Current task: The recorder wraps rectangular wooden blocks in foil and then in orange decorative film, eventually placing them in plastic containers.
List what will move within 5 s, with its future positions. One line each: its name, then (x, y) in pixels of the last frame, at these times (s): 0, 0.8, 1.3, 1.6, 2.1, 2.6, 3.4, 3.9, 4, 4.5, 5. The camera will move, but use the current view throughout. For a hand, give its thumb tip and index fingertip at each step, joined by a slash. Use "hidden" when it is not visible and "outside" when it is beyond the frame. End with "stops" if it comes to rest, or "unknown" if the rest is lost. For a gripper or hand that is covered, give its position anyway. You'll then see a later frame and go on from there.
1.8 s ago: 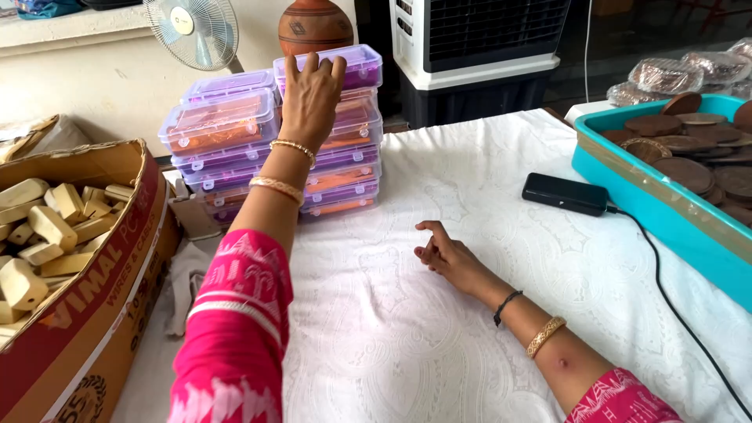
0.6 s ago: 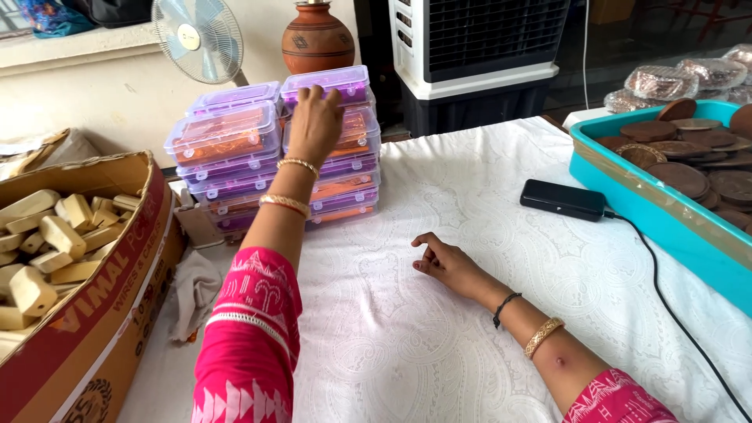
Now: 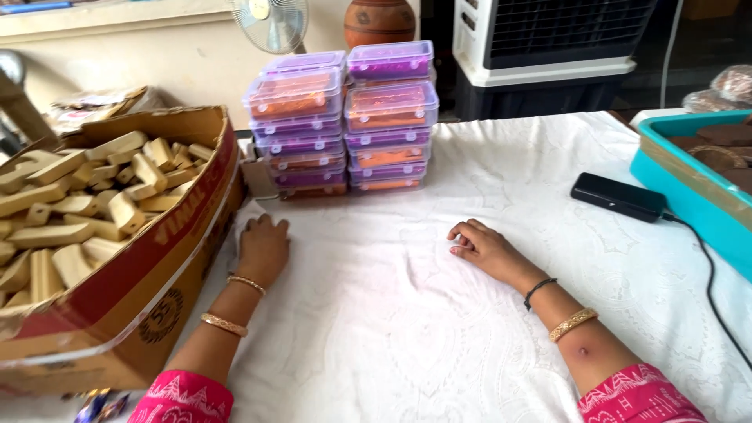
white wiping cloth: (248, 219) (402, 304) (406, 308) (404, 303) stops
left hand: (286, 241)/(280, 228) (280, 191)/(283, 179) (139, 249)/(133, 227) (144, 222)/(131, 232) (165, 194)/(154, 177) (163, 214)/(131, 226) (176, 194)/(150, 198) (181, 199)/(168, 201) (176, 200)/(175, 206) (179, 198)/(157, 207) (146, 200)/(120, 210)
right hand: (451, 251)/(453, 244) (431, 277)/(418, 272) (434, 283)/(424, 282) (433, 279)/(423, 281) (430, 279)/(425, 279) (429, 283)/(420, 283) (436, 287)/(422, 283) (429, 285)/(420, 282) stops

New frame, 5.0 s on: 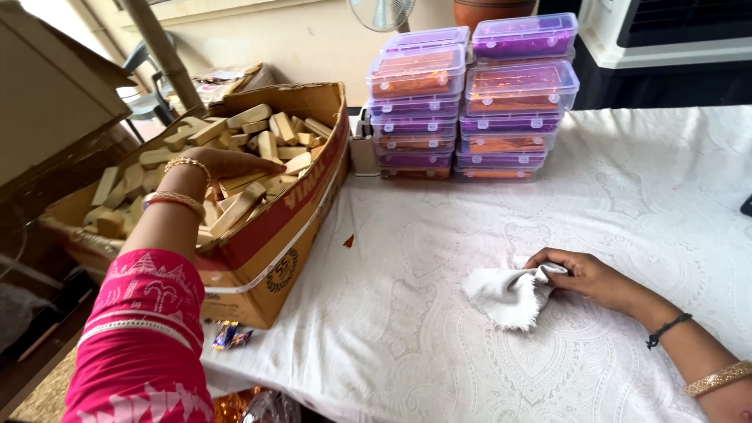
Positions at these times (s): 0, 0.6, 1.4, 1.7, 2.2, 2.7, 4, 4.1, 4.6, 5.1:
white wiping cloth: (510, 294) (512, 287) (533, 254) (548, 230) (543, 265) hidden (579, 224) (584, 227) (600, 231) (587, 226)
grooved wooden block: (243, 180) (197, 217) (376, 194) (519, 214) (520, 217) hidden (530, 224) (536, 235) (547, 252) (547, 252)
left hand: (281, 167)/(256, 174) (228, 190)/(224, 208) (393, 167)/(397, 157) (532, 218)/(529, 201) (512, 206)/(523, 188) (587, 261)/(574, 211) (530, 224)/(523, 211) (531, 237)/(528, 225) (524, 216)/(519, 206) (253, 208)/(238, 209)
right hand: (541, 276)/(527, 274) (542, 269)/(528, 267) (550, 250)/(553, 245) (544, 244)/(556, 226) (536, 245)/(522, 238) (576, 225)/(539, 208) (572, 214)/(566, 206) (578, 214)/(579, 206) (585, 221)/(590, 217) (573, 230)/(584, 223)

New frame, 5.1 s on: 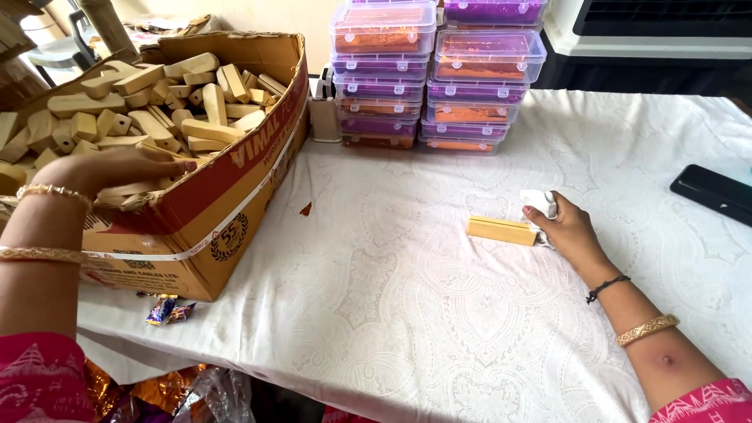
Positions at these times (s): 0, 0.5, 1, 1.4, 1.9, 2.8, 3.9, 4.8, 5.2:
white wiping cloth: (539, 206) (540, 206) (541, 205) (540, 206) (536, 208) (531, 206) (544, 190) (493, 209) (480, 232)
grooved wooden block: hidden hidden hidden hidden hidden (154, 146) (421, 146) (476, 190) (467, 194)
rounded wooden block: hidden (179, 165) (152, 138) (205, 154) (205, 154) hidden hidden hidden hidden
left hand: (187, 168)/(169, 169) (184, 157)/(181, 164) (130, 105)/(146, 108) (179, 164)/(164, 163) (154, 163)/(146, 174) (168, 165)/(152, 144) (410, 149)/(416, 152) (476, 194)/(475, 192) (474, 188)/(463, 179)
right hand: (526, 209)/(536, 203) (526, 212)/(535, 205) (526, 212)/(536, 205) (525, 213)/(536, 207) (524, 213)/(542, 199) (519, 213)/(536, 200) (537, 181)/(549, 174) (495, 215)/(476, 202) (478, 226)/(466, 215)

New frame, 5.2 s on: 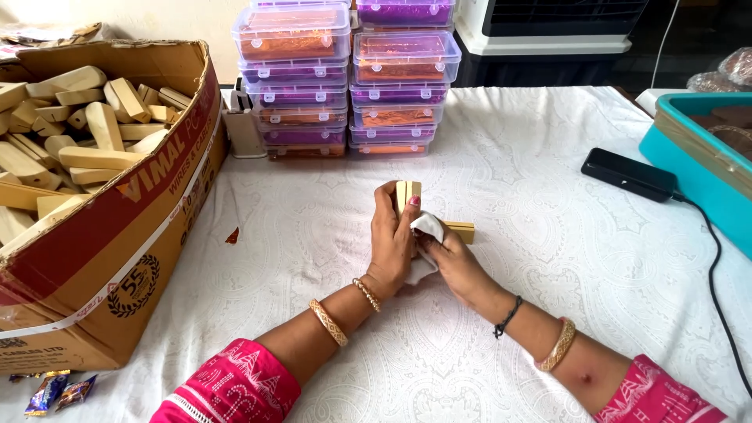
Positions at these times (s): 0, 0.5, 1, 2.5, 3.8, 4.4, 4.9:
white wiping cloth: (425, 239) (452, 203) (426, 230) (468, 225) (461, 216) (466, 201) (498, 196)
grooved wooden block: (459, 233) (459, 233) (459, 233) (459, 233) (417, 230) (424, 228) (428, 220)
grooved wooden block: (408, 202) (429, 216) (410, 201) (416, 208) (421, 216) (426, 214) (431, 208)
left hand: (414, 196)/(402, 187) (425, 199)/(424, 183) (419, 187)/(406, 177) (400, 225)/(410, 205) (411, 241)/(411, 212) (408, 237)/(405, 214) (410, 230)/(410, 207)
right hand: (423, 233)/(410, 223) (456, 202)/(444, 195) (419, 236)/(413, 244) (460, 245)/(463, 221) (444, 232)/(439, 214) (450, 219)/(450, 194) (493, 208)/(482, 193)

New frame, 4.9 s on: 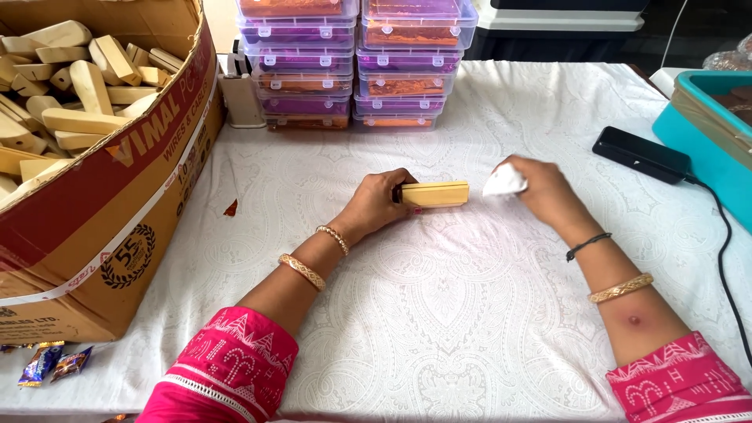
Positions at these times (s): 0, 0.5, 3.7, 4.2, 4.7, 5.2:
white wiping cloth: (504, 181) (477, 172) (256, 201) stops
silver and orange foil sheet: hidden hidden hidden outside (68, 373) (433, 229)
left hand: (415, 213)/(415, 189) (462, 223)/(475, 181) outside outside outside (387, 158)/(399, 167)
right hand: (500, 192)/(490, 176) (504, 154)/(462, 145) unknown

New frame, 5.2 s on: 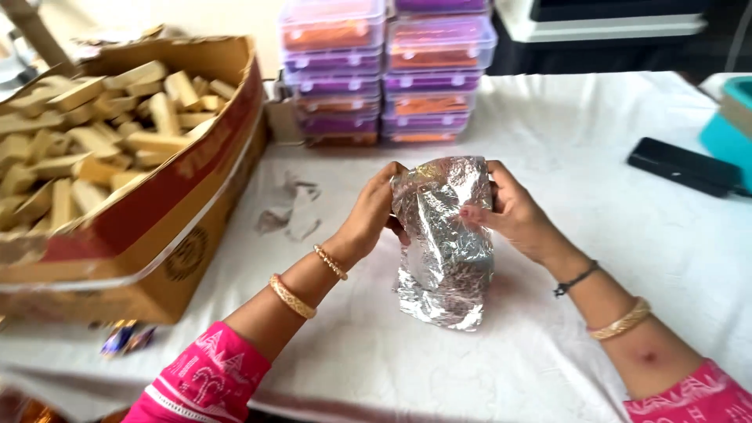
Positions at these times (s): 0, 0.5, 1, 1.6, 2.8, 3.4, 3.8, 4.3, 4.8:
grooved wooden block: (470, 210) (477, 214) (485, 219) (488, 191) (441, 245) (443, 249) (441, 248) (428, 248) hidden
grooved wooden block: (469, 200) (477, 205) (485, 211) (494, 178) (444, 231) (444, 236) (443, 234) (431, 236) hidden
silver and orange foil sheet: (443, 241) (438, 235) (431, 232) (437, 249) (438, 257) (438, 257) (438, 257) (429, 225) (434, 225)
left hand: (400, 175)/(413, 183) (404, 202)/(399, 181) (400, 202)/(389, 180) (406, 224)/(403, 188) (423, 257)/(429, 223) (425, 258)/(427, 229) (423, 259)/(426, 230) (418, 257)/(429, 231) (422, 228)/(416, 219)
right hand: (467, 208)/(458, 173) (500, 187)/(490, 176) (473, 229)/(472, 207) (503, 199)/(495, 173) (454, 258)/(450, 223) (456, 262)/(451, 231) (455, 263)/(451, 231) (450, 274)/(460, 267) (448, 229)/(461, 225)

